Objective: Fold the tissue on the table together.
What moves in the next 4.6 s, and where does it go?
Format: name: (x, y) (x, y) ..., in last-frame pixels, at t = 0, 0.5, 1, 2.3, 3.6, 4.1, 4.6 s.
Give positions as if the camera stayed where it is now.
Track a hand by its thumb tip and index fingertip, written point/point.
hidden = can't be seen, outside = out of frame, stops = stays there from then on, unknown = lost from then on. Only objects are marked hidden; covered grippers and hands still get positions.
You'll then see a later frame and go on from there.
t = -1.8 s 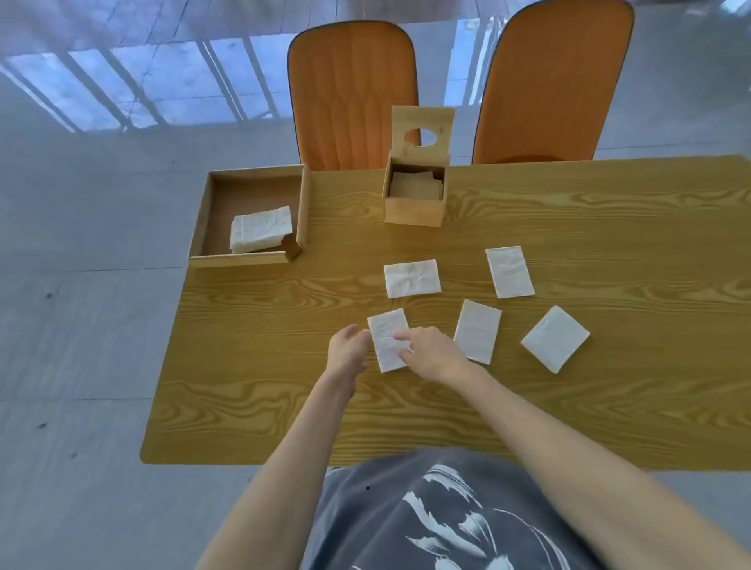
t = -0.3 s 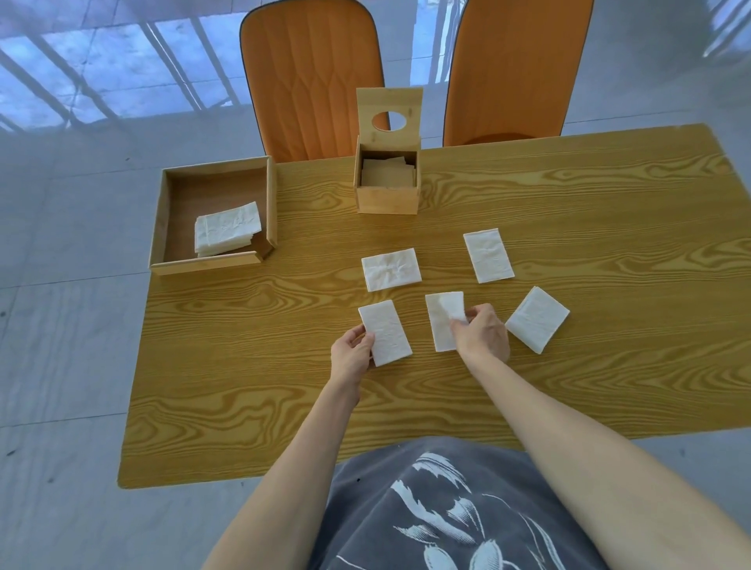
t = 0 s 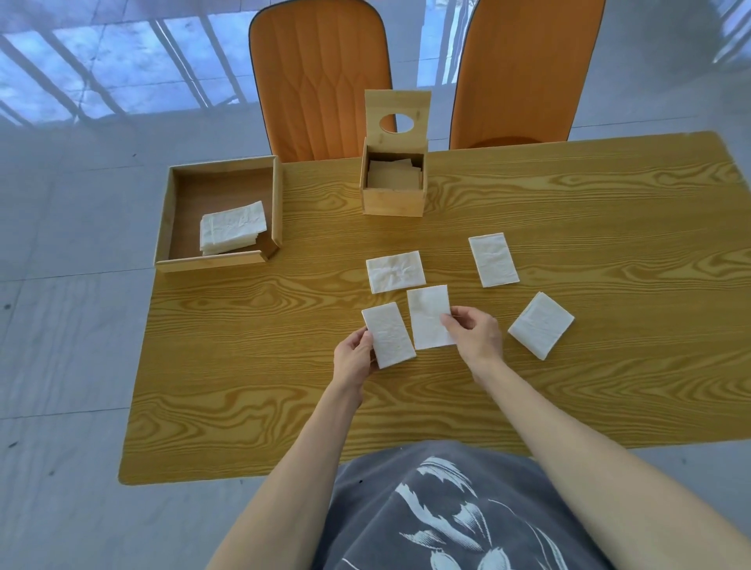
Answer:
white folded tissue: (388, 335) (385, 337) (381, 330) (380, 334) (419, 333) (455, 333) (458, 330)
white folded tissue: (431, 316) (387, 330) hidden hidden hidden hidden hidden
white folded tissue: (395, 271) (395, 271) (395, 271) (407, 300) hidden hidden hidden
left hand: (371, 332)/(375, 328) (366, 327)/(379, 329) (367, 328)/(365, 327) (360, 332)/(365, 329) (408, 328)/(402, 324) (447, 327)/(440, 322) (449, 323)/(442, 318)
right hand: (445, 315)/(449, 310) (397, 327)/(403, 325) (405, 289)/(409, 281) (415, 294)/(413, 298) (461, 317)/(464, 318) (550, 321)/(560, 326) (547, 321)/(554, 328)

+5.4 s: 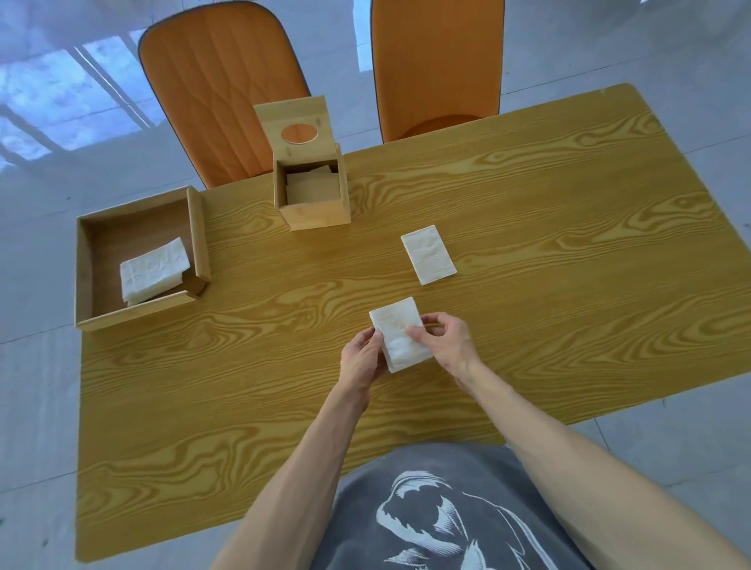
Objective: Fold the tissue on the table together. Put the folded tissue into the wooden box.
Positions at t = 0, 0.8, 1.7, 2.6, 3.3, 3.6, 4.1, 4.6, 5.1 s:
white folded tissue: (397, 336) (379, 320) (375, 318) (356, 317) (348, 325) (349, 320) (310, 224) (303, 180) (309, 186)
white folded tissue: (428, 254) (426, 254) (394, 269) (357, 315) hidden hidden hidden hidden hidden
left hand: (382, 331)/(385, 328) (366, 320)/(359, 316) (360, 317)/(356, 315) (334, 318)/(336, 316) (335, 336)/(332, 323) (331, 328)/(327, 318) (282, 212)/(280, 214) (274, 162)/(272, 168) (280, 168)/(275, 168)
right hand: (407, 328)/(416, 321) (440, 247)/(446, 252) (409, 277)/(414, 272) (368, 321)/(372, 307) (366, 324)/(363, 313) (366, 320)/(364, 308) (326, 209)/(332, 202) (317, 156)/(327, 157) (324, 164)/(337, 159)

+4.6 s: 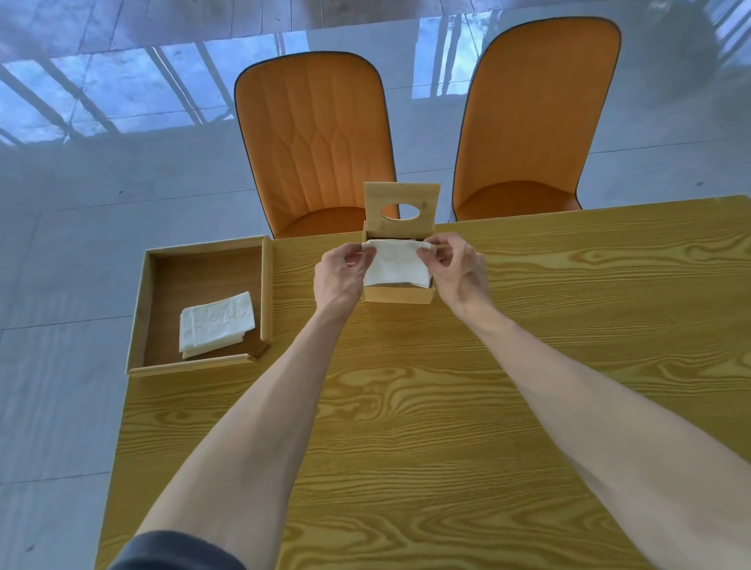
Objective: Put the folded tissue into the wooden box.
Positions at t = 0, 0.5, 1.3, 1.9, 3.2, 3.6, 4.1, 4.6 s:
stack of white tissues: (216, 324) (216, 324) (216, 324) (215, 323) (215, 335) (202, 339) (199, 335) (211, 316)
left hand: (372, 244)/(365, 244) (373, 245)/(364, 241) (337, 286)/(330, 285) (168, 325)/(156, 317) (197, 330)/(193, 329) (184, 350)/(179, 327) (190, 351)/(193, 330) (202, 317)/(195, 305)
right hand: (420, 245)/(428, 243) (420, 247)/(432, 242) (406, 262)/(408, 254) (226, 311)/(240, 302) (220, 328)/(240, 318) (211, 337)/(217, 303) (225, 335)/(221, 320) (242, 316)/(248, 307)

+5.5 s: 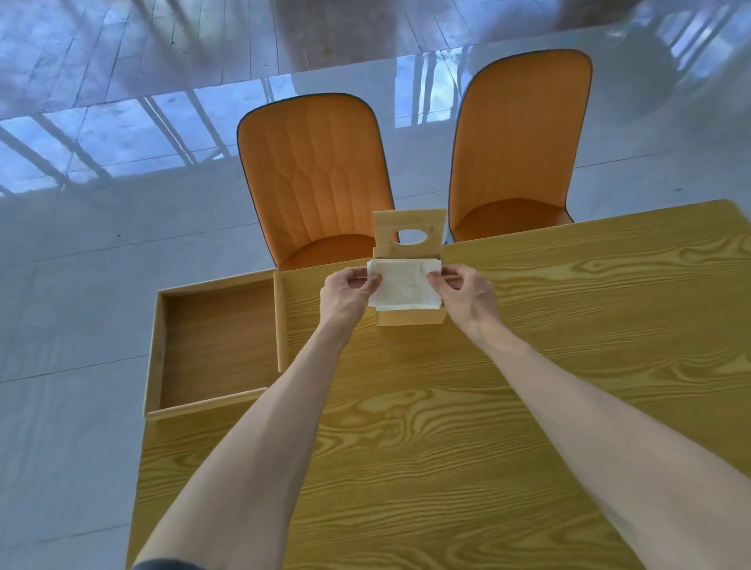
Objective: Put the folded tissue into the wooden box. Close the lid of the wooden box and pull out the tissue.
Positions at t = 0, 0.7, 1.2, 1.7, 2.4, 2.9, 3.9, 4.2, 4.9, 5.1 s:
wooden lid with oval hole: (410, 235) (410, 235) (410, 235) (409, 235) (410, 261) (408, 277) stops
left hand: (381, 272)/(371, 270) (385, 276)/(372, 266) (384, 262)/(372, 260) (379, 203)/(385, 227) (382, 269)/(372, 274) (388, 300)/(374, 289) (388, 297)/(371, 281) (397, 287)/(366, 267) stops
right hand: (432, 269)/(438, 271) (432, 270)/(449, 267) (439, 261)/(451, 254) (448, 197)/(440, 227) (445, 262)/(452, 260) (441, 287)/(449, 280) (444, 283)/(456, 263) (424, 271)/(420, 267) (415, 266)/(428, 269) (424, 266)/(428, 270)

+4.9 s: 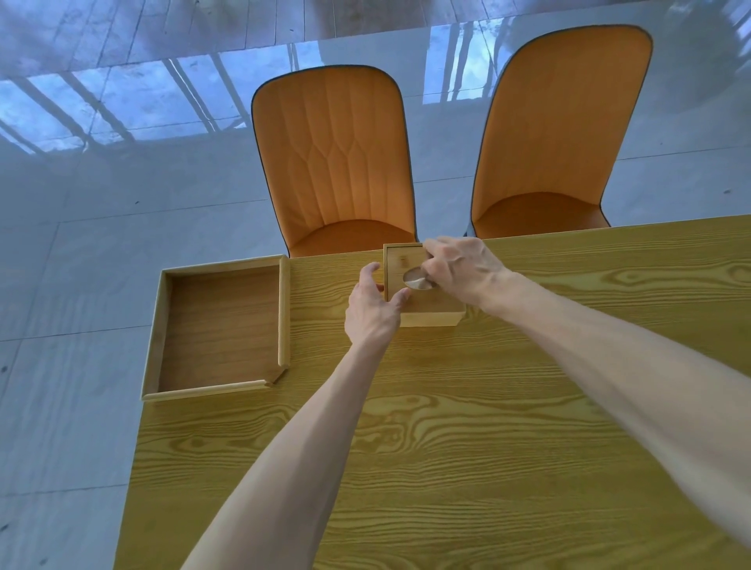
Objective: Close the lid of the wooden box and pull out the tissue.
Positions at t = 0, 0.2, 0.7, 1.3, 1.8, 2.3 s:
left hand: (409, 286)/(374, 261) (409, 286)/(375, 261) (410, 287)/(377, 262) (410, 287)/(379, 261) (412, 287)/(382, 265) (406, 303)/(386, 286)
right hand: (430, 266)/(444, 271) (440, 267)/(444, 272) (452, 275)/(452, 282) (450, 259)/(450, 265) (435, 266)/(439, 258) (486, 298)/(491, 296)

